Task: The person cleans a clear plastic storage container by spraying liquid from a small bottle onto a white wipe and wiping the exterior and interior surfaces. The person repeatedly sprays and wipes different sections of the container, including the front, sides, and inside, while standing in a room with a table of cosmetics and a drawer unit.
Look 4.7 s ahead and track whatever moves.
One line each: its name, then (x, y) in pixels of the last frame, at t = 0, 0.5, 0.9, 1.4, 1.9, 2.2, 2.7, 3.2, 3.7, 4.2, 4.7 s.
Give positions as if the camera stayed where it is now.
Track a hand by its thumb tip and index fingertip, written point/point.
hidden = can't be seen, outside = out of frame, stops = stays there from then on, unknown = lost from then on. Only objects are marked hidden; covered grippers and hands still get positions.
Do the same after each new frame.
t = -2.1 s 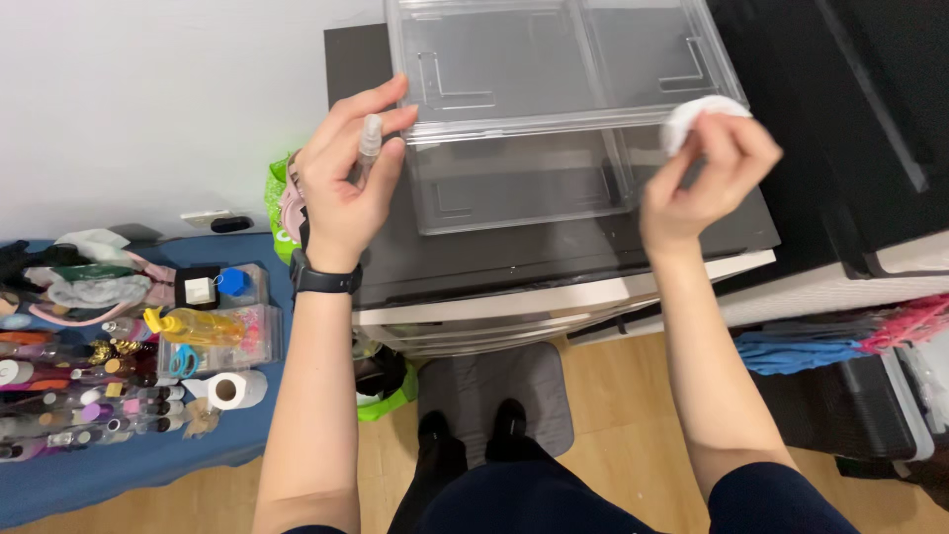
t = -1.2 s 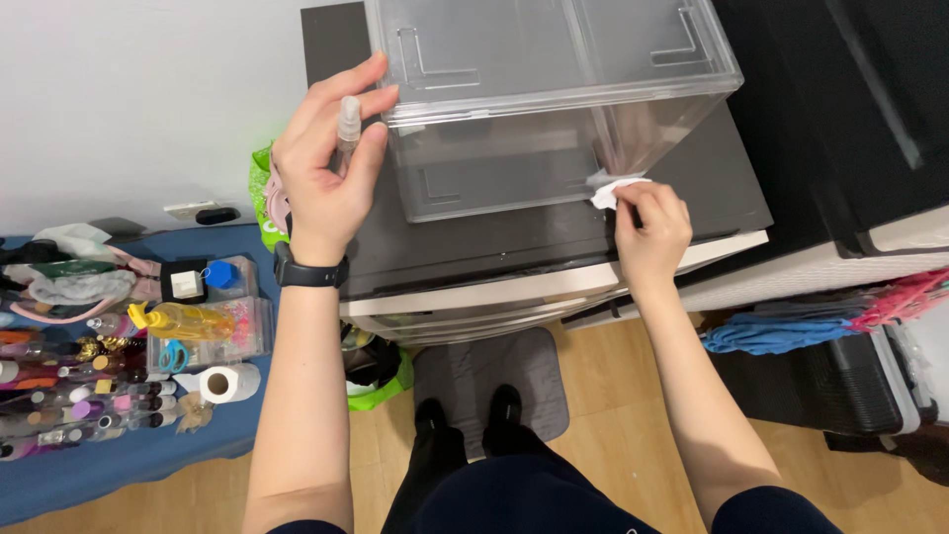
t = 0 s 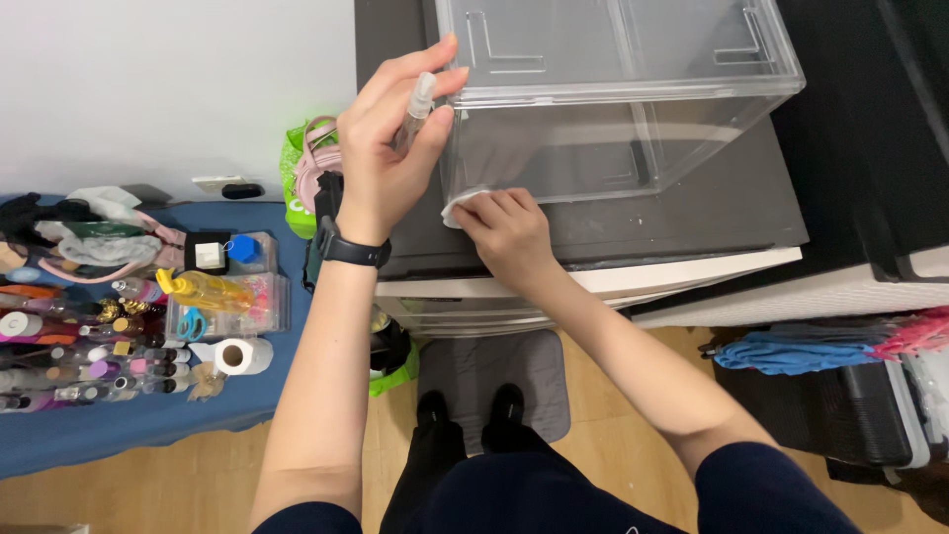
white wipe: (461, 206) (461, 148) (448, 197) (462, 152) (585, 125) (718, 117) (599, 127) (473, 146) (684, 133) (640, 141) (471, 160)
right hand: (471, 221)/(456, 211) (459, 173)/(441, 145) (450, 218)/(435, 196) (468, 172)/(448, 153) (592, 133)/(582, 117) (710, 141)/(721, 108) (602, 141)/(621, 123) (474, 176)/(454, 149) (690, 145)/(702, 127) (646, 150)/(650, 143) (456, 185)/(442, 167)

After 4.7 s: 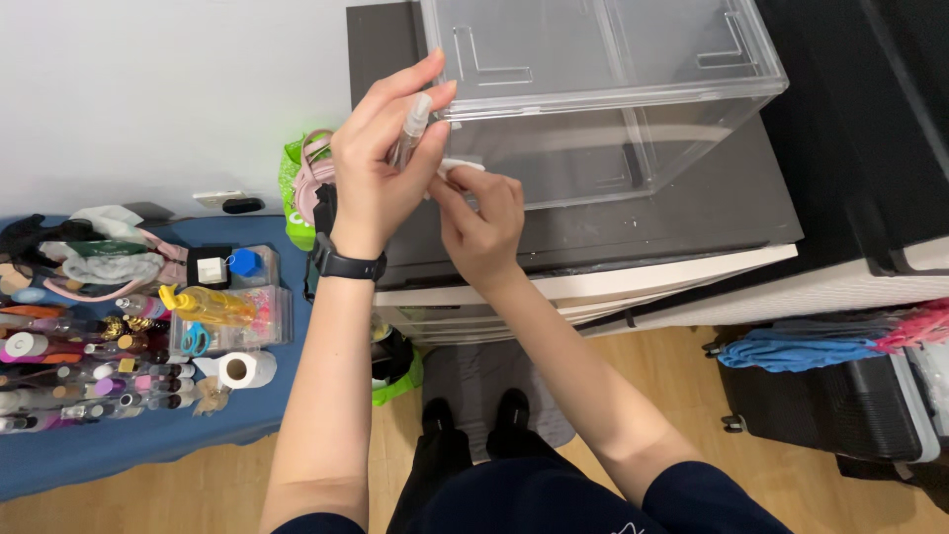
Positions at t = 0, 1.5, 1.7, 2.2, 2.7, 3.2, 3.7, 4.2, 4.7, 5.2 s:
white wipe: (458, 168) (514, 175) (451, 187) (514, 188) (664, 173) (598, 183) (446, 201) (551, 194) (666, 184) (589, 194)
right hand: (445, 192)/(429, 175) (519, 185)/(519, 181) (457, 201)/(445, 187) (524, 194)/(521, 188) (675, 180)/(678, 173) (612, 187)/(613, 184) (459, 213)/(450, 201) (564, 203)/(559, 195) (677, 188)/(679, 185) (600, 197)/(601, 195)

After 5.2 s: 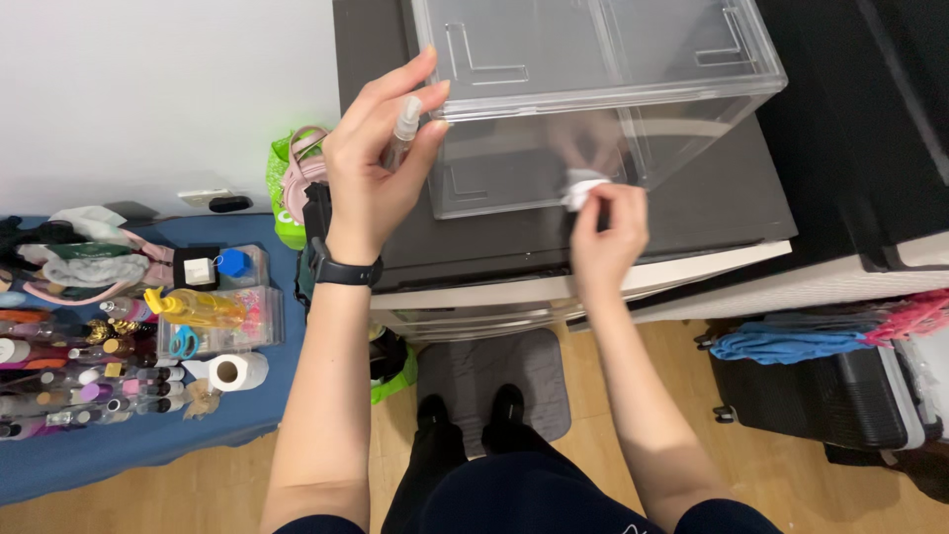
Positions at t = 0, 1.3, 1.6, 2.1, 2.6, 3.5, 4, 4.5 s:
clear plastic storage container: (584, 85) (584, 85) (584, 85) (584, 85) (584, 85) (584, 85) (584, 85) (556, 100)
small clear spray bottle: (402, 132) (396, 132) (397, 131) (397, 133) (399, 131) (396, 133) (337, 155) (358, 162)
white wipe: (584, 191) (608, 190) (652, 186) (617, 191) (480, 211) (523, 232) (776, 149) (698, 145)
left hand: (442, 121)/(442, 87) (437, 122)/(436, 88) (437, 122)/(436, 87) (436, 121)/(435, 88) (436, 122)/(432, 88) (429, 130)/(424, 81) (373, 152)/(351, 117) (389, 153)/(356, 115)
right hand: (595, 194)/(596, 193) (609, 200)/(615, 194) (657, 193)/(660, 191) (625, 197)/(625, 194) (490, 215)/(490, 212) (534, 237)/(536, 213) (778, 149)/(810, 106) (698, 141)/(718, 87)

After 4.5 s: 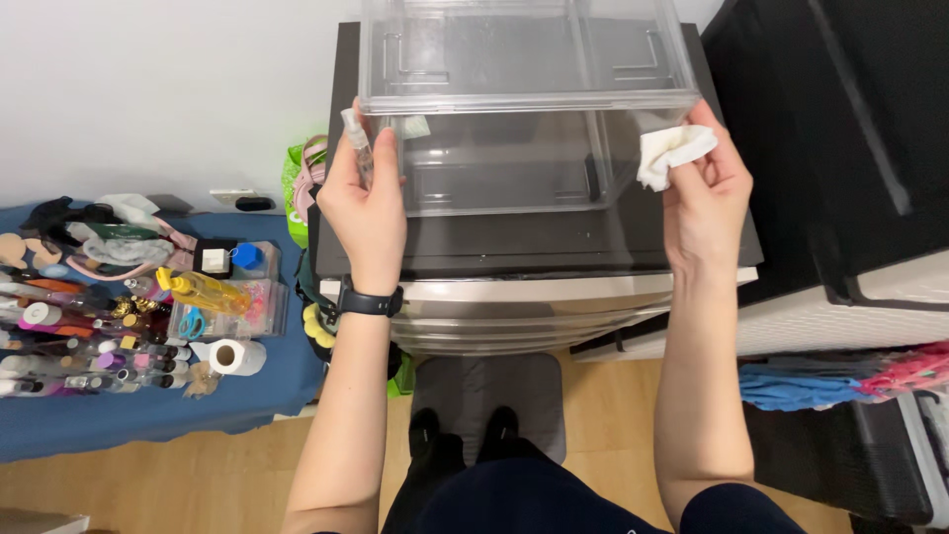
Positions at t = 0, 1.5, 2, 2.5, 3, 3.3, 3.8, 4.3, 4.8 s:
clear plastic storage container: (523, 92) (525, 121) (531, 81) (556, 58) (550, 27) (561, 29) (551, 50) (553, 78) (553, 78)
small clear spray bottle: (359, 144) (301, 62) outside (304, 32) (301, 74) (299, 100) (365, 158) (368, 159) (384, 201)
white wipe: (673, 153) (550, 304) (464, 275) (385, 237) (372, 193) (503, 170) (688, 144) (706, 147) (580, 202)
left hand: (386, 137)/(361, 104) (327, 60)/(341, 52) outside/(345, 8) outside outside (329, 91)/(330, 68) (388, 149)/(364, 109) (390, 151)/(369, 113) (412, 195)/(419, 182)
right hand: (671, 148)/(693, 100) (544, 309)/(588, 238) (467, 285)/(503, 202) (403, 248)/(382, 180) (392, 206)/(358, 136) (498, 174)/(521, 121) (684, 143)/(750, 92) (708, 151)/(739, 128) (591, 203)/(599, 186)

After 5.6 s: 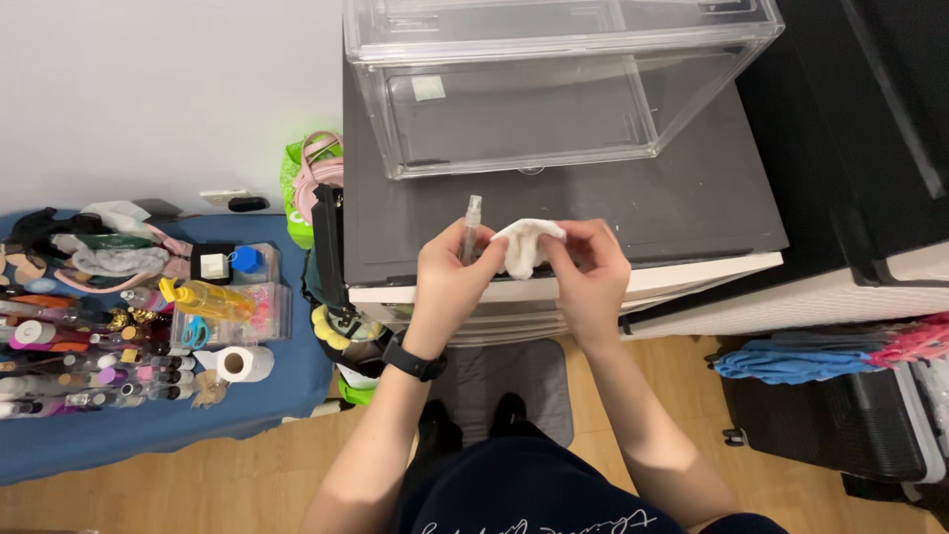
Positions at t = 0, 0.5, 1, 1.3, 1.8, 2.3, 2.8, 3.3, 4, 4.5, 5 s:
clear plastic storage container: (546, 67) (546, 67) (546, 67) (546, 67) (546, 67) (546, 67) (546, 67) (546, 67) (546, 67) (551, 70) (557, 84)
small clear spray bottle: (472, 227) (495, 238) (488, 233) (485, 226) (481, 227) (498, 246) hidden hidden (389, 260) (340, 258) (372, 252)
white wipe: (525, 243) (536, 238) (533, 256) (558, 233) (539, 228) (524, 229) (522, 224) (519, 228) (537, 149) (557, 219) (583, 286)
left hand: (504, 239)/(499, 244) (520, 249)/(525, 240) (523, 243)/(509, 251) (480, 229)/(498, 230) (477, 231)/(494, 211) (498, 254)/(505, 213) (499, 256)/(505, 216) (494, 255)/(500, 216) (424, 251)/(397, 251) (370, 247)/(354, 251) (398, 253)/(404, 237)
right hand: (545, 236)/(551, 223) (537, 254)/(548, 232) (545, 256)/(541, 242) (570, 232)/(570, 223) (556, 230)/(557, 228) (547, 227)/(542, 224) (542, 223)/(538, 214) (542, 227)/(537, 221) (554, 155)/(538, 152) (578, 217)/(560, 217) (608, 286)/(611, 292)

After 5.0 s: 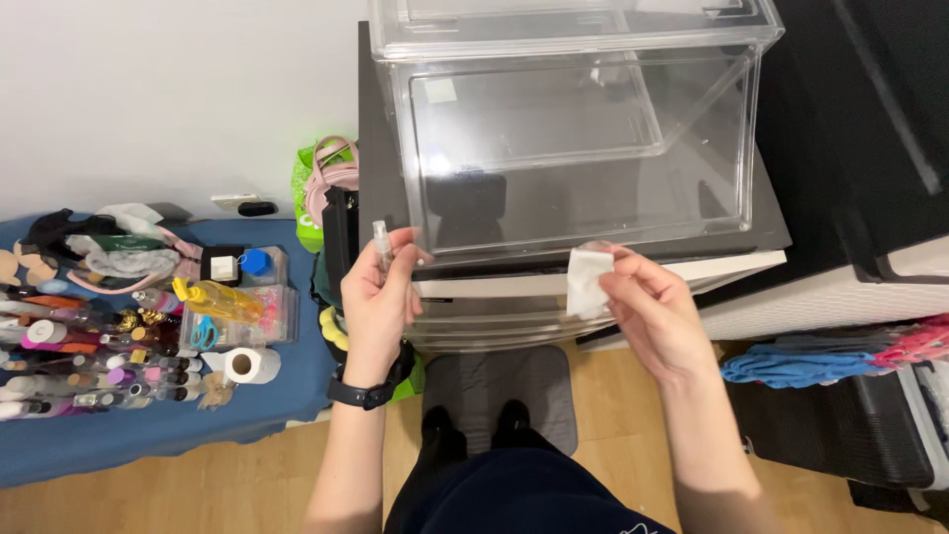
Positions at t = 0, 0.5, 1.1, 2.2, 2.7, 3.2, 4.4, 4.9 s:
white wipe: (589, 282) (523, 116) (543, 80) (416, 138) (437, 241) (460, 165) (499, 202) (541, 231)
right hand: (613, 282)/(616, 288) (540, 137)/(543, 137) (573, 118)/(553, 91) (440, 159)/(407, 139) (468, 258)/(430, 244) (489, 181)/(451, 169) (532, 215)/(489, 202) (576, 248)/(534, 233)

